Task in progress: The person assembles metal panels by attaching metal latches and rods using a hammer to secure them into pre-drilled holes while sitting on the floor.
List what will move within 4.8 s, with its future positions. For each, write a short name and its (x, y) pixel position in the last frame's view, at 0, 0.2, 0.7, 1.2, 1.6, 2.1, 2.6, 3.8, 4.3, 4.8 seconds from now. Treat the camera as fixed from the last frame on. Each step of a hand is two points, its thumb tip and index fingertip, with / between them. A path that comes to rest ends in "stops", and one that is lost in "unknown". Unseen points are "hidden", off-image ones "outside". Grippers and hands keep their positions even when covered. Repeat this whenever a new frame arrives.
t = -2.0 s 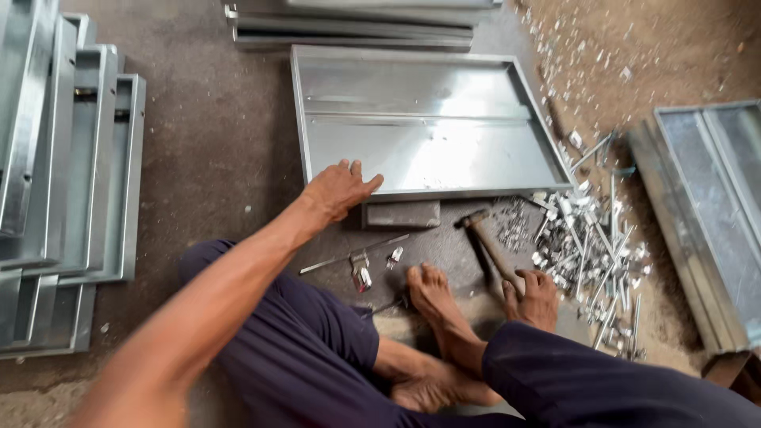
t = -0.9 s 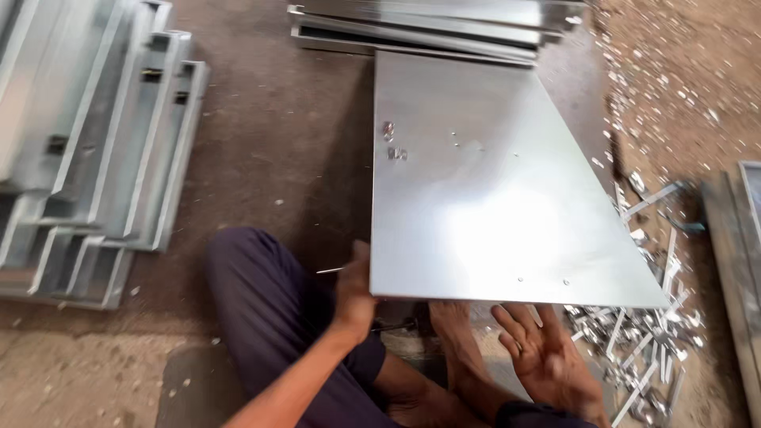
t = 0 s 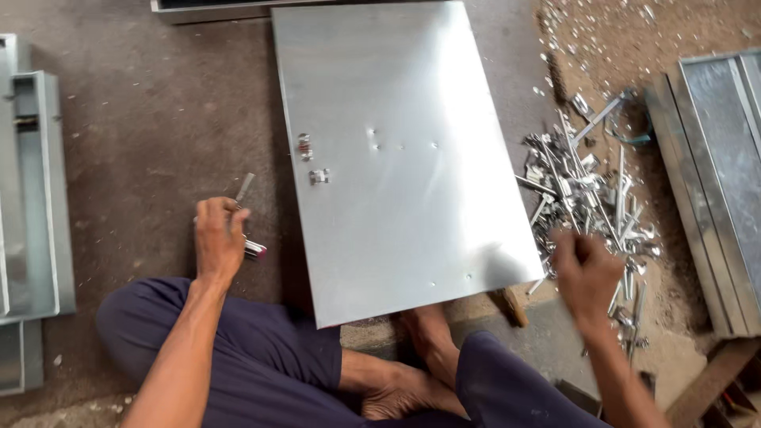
latch rod with hasp: (234, 208) (230, 205) (127, 251) (139, 251) (165, 230) (200, 214) (220, 179) (311, 130) (305, 121) (305, 123)
small metal latch bracket: (368, 270) (368, 270) (368, 270) (208, 199) (229, 184) (253, 164) (263, 137) (368, 141) stops
left hand: (245, 213)/(234, 206) (241, 203)/(233, 195) (181, 232)/(189, 218) (188, 231)/(195, 217) (211, 211)/(220, 183) (235, 195)/(244, 165) (257, 156)/(261, 134) (365, 148)/(365, 140) stops
right hand: (543, 245)/(543, 252) (525, 217)/(524, 200) (516, 218)/(510, 205) (517, 219)/(514, 210) (519, 217)/(517, 210) (517, 220)/(518, 214) (520, 205)/(519, 194) (484, 144)/(478, 148) (377, 125)/(376, 126) (369, 129)/(372, 128)

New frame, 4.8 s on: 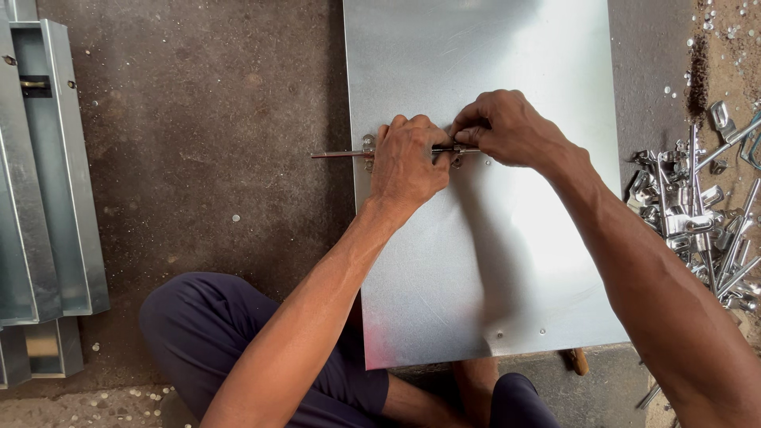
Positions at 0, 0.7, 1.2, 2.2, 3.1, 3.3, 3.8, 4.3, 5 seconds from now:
galvanized metal panel: (485, 169) (485, 169) (485, 169) (493, 179) outside outside (474, 166) (468, 126) (452, 33)
latch rod with hasp: (395, 152) (383, 180) (383, 180) (395, 191) hidden outside (517, 377) (518, 333) (472, 206)
left hand: (451, 158)/(448, 145) (488, 168)/(491, 171) (470, 151)/(469, 152) (375, 195)/(343, 165) unknown
right hand: (461, 135)/(462, 130) (492, 159)/(518, 127) (486, 156)/(491, 152) (467, 173)/(470, 149) outside (664, 324)/(638, 284) (541, 248)/(493, 226) (510, 269)/(490, 227) (479, 194)/(510, 171)

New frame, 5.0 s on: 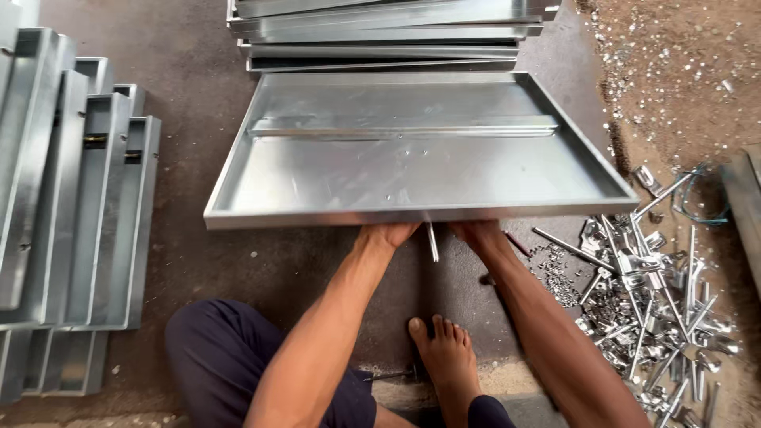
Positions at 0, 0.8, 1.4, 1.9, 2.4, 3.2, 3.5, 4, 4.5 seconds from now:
galvanized metal panel: (410, 145) (409, 171) (420, 181) (418, 178) (421, 170) (452, 173) (446, 179) stops
wooden-handled hammer: (491, 285) (534, 354) (494, 236) (468, 249) (510, 247) (567, 225) (550, 225) (506, 220) (488, 228)
latch rod with hasp: (432, 240) (433, 297) (429, 305) (422, 300) (428, 294) (464, 297) (452, 291) stops
left hand: (400, 180)/(408, 177) (392, 220)/(402, 217) (392, 209)/(405, 208) (390, 211)/(406, 210) (390, 208)/(409, 207) (414, 237)/(438, 231) (467, 323)/(473, 291) (413, 278)/(457, 233) (410, 277)/(460, 237)
right hand: (442, 242)/(464, 229) (562, 378)/(553, 386) (498, 285)/(495, 313) (505, 298)/(503, 319) (512, 301)/(513, 327) (545, 282)/(558, 280) (544, 284)/(552, 282) (505, 285)/(504, 305) (513, 279)/(509, 313)

